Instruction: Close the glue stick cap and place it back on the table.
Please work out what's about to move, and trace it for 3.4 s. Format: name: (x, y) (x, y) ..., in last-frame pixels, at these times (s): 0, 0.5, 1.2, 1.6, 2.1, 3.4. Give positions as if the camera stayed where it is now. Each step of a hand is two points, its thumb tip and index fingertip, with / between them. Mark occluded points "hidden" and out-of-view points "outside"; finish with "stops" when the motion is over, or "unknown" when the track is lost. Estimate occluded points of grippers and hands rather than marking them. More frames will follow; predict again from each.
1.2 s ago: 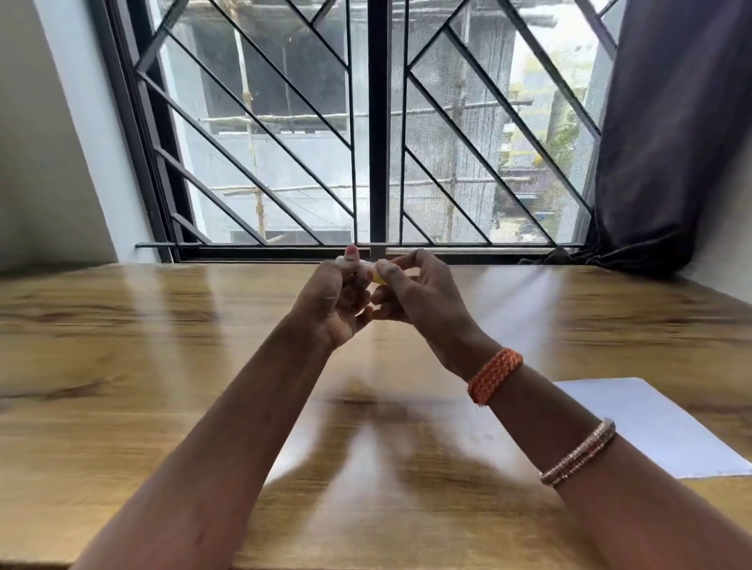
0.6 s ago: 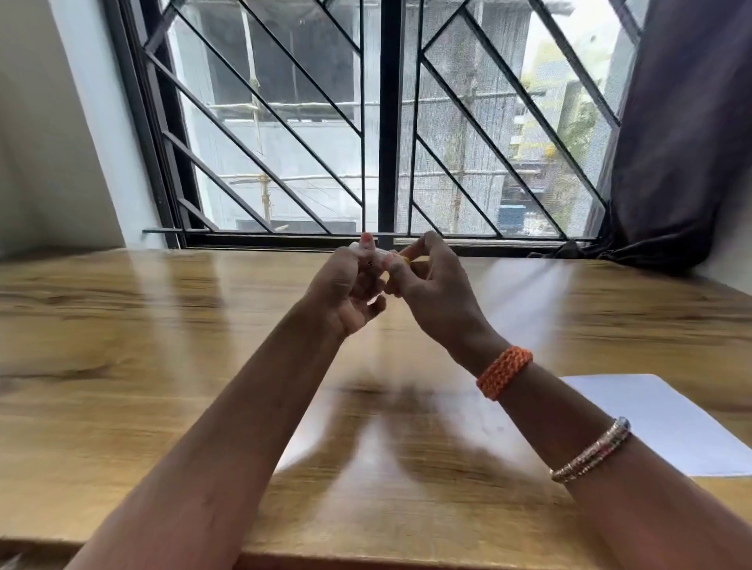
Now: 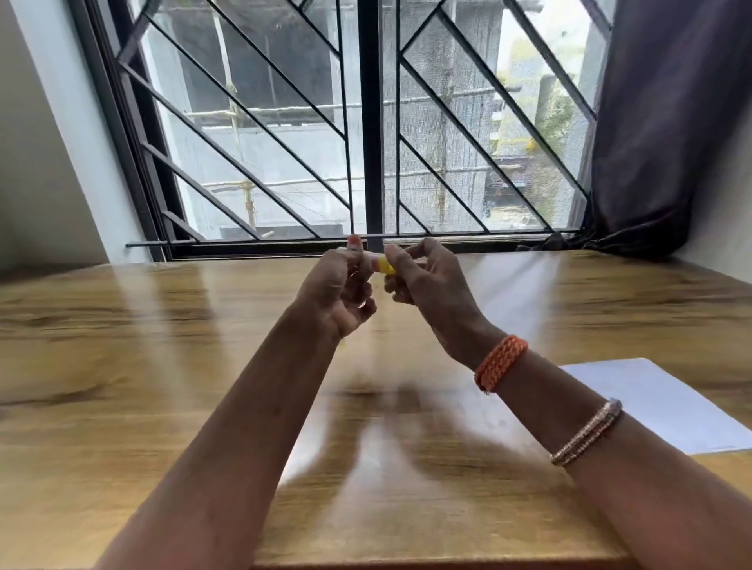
white glue stick with yellow base: (371, 261) (352, 272) (335, 271) (316, 288) (310, 290) (438, 348)
yellow glue stick cap: hidden hidden (331, 324) (331, 324) (350, 300) (444, 310)
left hand: (366, 249)/(372, 261) (348, 247)/(348, 277) (330, 252)/(330, 276) (316, 268)/(314, 290) (334, 283)/(320, 289) (453, 327)/(451, 337)
right hand: (387, 245)/(395, 260) (349, 272)/(370, 262) (329, 267)/(347, 266) (324, 298)/(317, 272) (341, 308)/(350, 296) (597, 391)/(586, 357)

